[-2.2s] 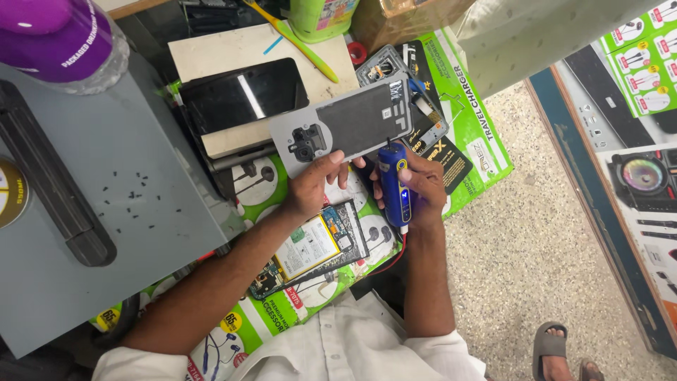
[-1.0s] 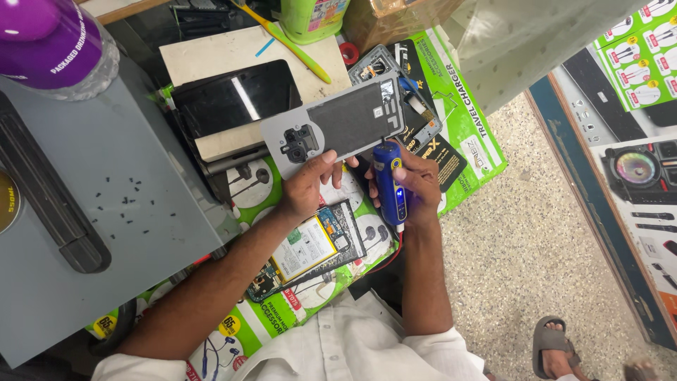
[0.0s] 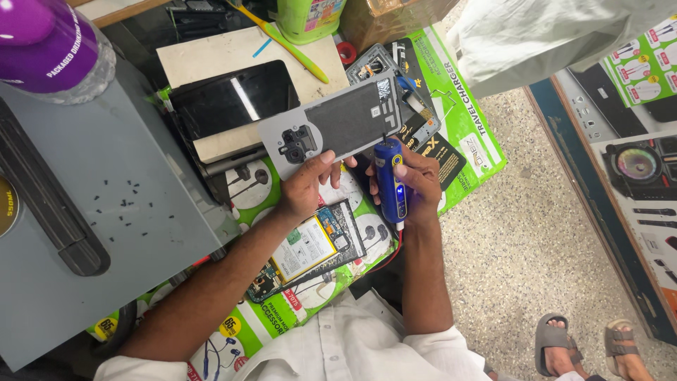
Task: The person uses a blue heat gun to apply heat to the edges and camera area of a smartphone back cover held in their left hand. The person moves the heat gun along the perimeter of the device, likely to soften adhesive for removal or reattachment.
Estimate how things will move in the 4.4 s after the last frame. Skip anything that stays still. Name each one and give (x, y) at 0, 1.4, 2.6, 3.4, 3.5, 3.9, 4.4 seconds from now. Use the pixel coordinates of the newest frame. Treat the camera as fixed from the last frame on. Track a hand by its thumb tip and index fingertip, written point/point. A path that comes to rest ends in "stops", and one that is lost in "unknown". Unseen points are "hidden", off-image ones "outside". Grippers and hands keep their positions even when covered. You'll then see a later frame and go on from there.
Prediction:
right hand: (401, 169)/(379, 148) (400, 169)/(377, 147) (399, 168)/(378, 142) (405, 163)/(380, 151) (410, 163)/(386, 136) (395, 169)/(374, 143) (398, 167)/(375, 148)

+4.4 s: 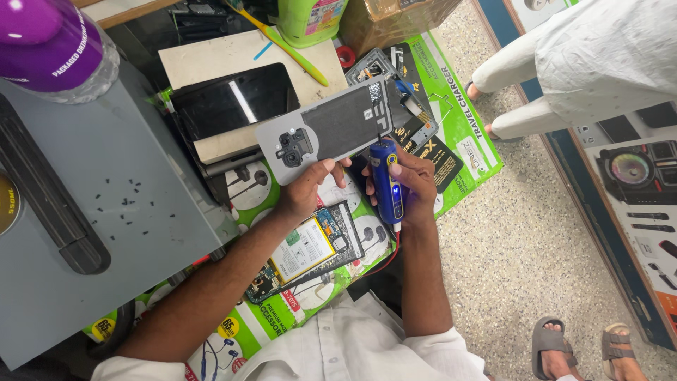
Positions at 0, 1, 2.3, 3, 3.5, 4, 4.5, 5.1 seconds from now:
left hand: (326, 165)/(342, 165) (330, 170)/(338, 169) (328, 168)/(336, 171) (326, 164)/(331, 175) (326, 168)/(333, 173) (324, 161)/(333, 171) stops
right hand: (396, 168)/(372, 149) (399, 167)/(377, 151) (400, 167)/(380, 143) stops

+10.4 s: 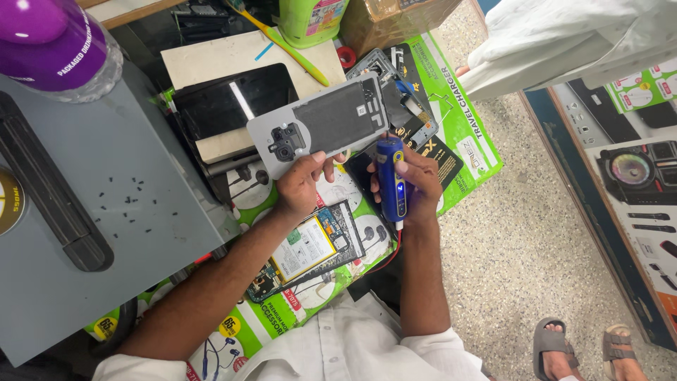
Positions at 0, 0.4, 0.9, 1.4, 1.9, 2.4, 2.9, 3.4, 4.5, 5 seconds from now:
right hand: (402, 164)/(381, 137) (404, 162)/(381, 146) (403, 164)/(381, 138) (403, 161)/(382, 138) (403, 160)/(380, 141) (402, 160)/(379, 147) (402, 160)/(379, 146) (408, 163)/(384, 154) (403, 161)/(379, 141) (406, 158)/(382, 152)

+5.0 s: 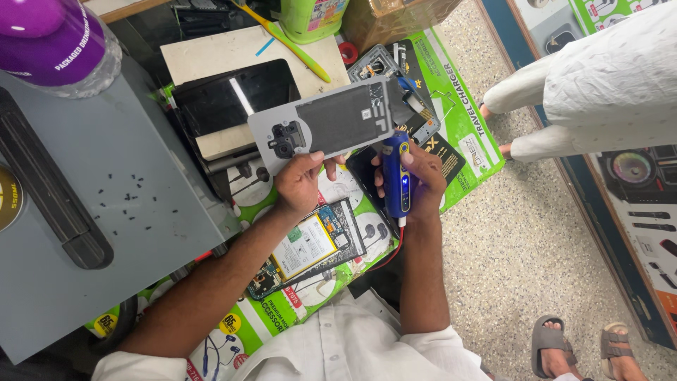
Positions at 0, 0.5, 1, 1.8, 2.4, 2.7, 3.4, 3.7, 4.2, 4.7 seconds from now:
gray smartphone back cover: (320, 124) (340, 134) (299, 128) (278, 125) (278, 127) stops
blue handheld electric tool (heat gun): (397, 175) (409, 169) (376, 189) (350, 222) stops
left hand: (314, 155)/(333, 156) (329, 159)/(322, 173) (333, 150)/(343, 107) (274, 133)/(332, 126) (284, 139)/(335, 129) stops
right hand: (409, 156)/(384, 149) (399, 155)/(410, 122) (368, 168)/(377, 134) (353, 219)/(327, 191) (345, 218)/(326, 194) stops

